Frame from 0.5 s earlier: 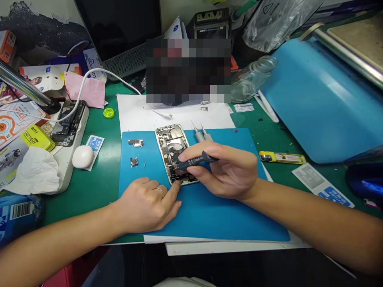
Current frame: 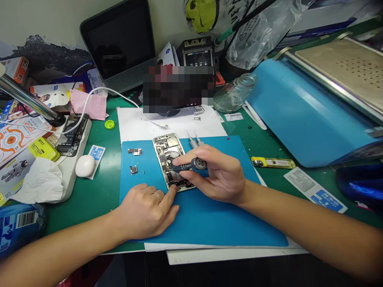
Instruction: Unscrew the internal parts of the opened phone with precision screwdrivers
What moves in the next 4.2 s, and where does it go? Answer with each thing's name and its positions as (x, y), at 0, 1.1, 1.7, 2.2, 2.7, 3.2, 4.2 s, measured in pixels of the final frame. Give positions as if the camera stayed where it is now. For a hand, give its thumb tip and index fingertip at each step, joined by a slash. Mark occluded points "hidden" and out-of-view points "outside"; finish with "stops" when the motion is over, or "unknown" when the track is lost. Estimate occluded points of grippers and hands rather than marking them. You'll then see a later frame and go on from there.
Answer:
dark precision screwdriver: (190, 166) (206, 149) stops
gray precision screwdriver: (200, 143) (200, 143) (200, 143) (200, 143) (200, 143) (200, 143) (206, 164)
right hand: (183, 172)/(197, 153) (229, 162)/(213, 154) (211, 170)/(201, 155) unknown

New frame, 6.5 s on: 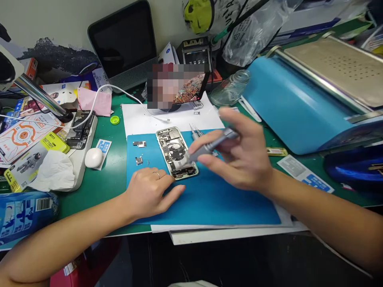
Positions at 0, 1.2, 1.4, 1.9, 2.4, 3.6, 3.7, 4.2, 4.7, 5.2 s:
gray precision screwdriver: (206, 148) (199, 150) (196, 151) (201, 149) (204, 147) (208, 147) stops
left hand: (184, 188)/(172, 186) (175, 178)/(172, 179) (175, 178)/(171, 178) (176, 178)/(174, 176) stops
right hand: (198, 162)/(216, 118) (190, 165)/(197, 145) (188, 165)/(193, 146) (192, 164)/(200, 144) (194, 164)/(205, 141) (194, 167)/(205, 142) stops

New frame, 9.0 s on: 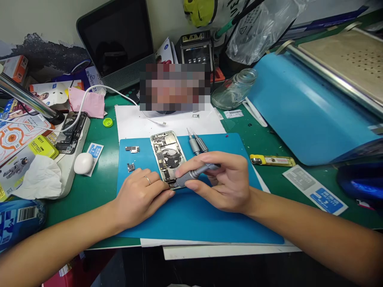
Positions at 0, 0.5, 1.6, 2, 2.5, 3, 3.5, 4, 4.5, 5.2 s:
right hand: (187, 184)/(200, 160) (188, 184)/(199, 161) (190, 180)/(204, 156) (191, 180)/(205, 160) (190, 180)/(206, 156) (189, 180)/(203, 154) (189, 179)/(206, 154) stops

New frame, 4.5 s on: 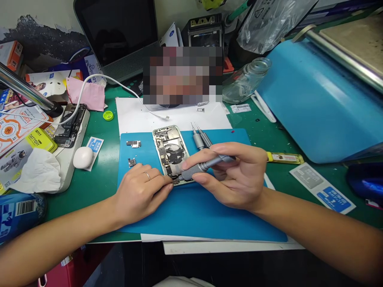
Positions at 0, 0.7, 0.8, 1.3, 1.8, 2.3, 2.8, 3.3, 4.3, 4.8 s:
gray precision screwdriver: (202, 167) (202, 166) (201, 165) (205, 164) (204, 164) (193, 173) (190, 175) (185, 175) (181, 179) (181, 181)
left hand: (172, 184)/(171, 184) (172, 183)/(171, 183) (171, 183)/(170, 183) (174, 187)/(170, 181) (171, 192)/(174, 184) (168, 191)/(172, 179) stops
right hand: (193, 176)/(216, 151) (194, 176)/(215, 150) (194, 176)/(215, 151) (197, 174)/(221, 146) (197, 172)/(218, 141) (188, 183)/(195, 162) (183, 182)/(177, 172) (190, 184)/(187, 166) (186, 186)/(181, 175) (185, 184)/(176, 177)

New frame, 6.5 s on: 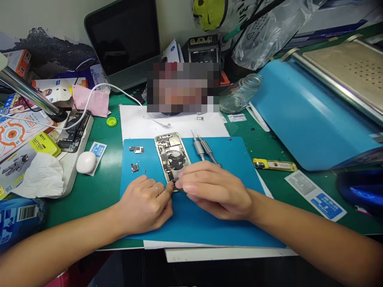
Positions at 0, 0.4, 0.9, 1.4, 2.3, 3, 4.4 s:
gray precision screwdriver: (181, 185) (181, 185) (181, 186) (182, 188) (183, 190) (185, 188) (192, 183)
left hand: (170, 197)/(164, 202) (170, 198)/(164, 202) (170, 197)/(166, 198) (170, 197)/(164, 200) (170, 197)/(164, 200) (170, 197)/(165, 199) (171, 197)/(172, 187)
right hand: (192, 193)/(179, 191) (190, 193)/(179, 189) (189, 194)/(180, 185) (190, 196)/(179, 186) (189, 195)/(178, 187) (190, 194)/(181, 184) (188, 190)/(202, 175)

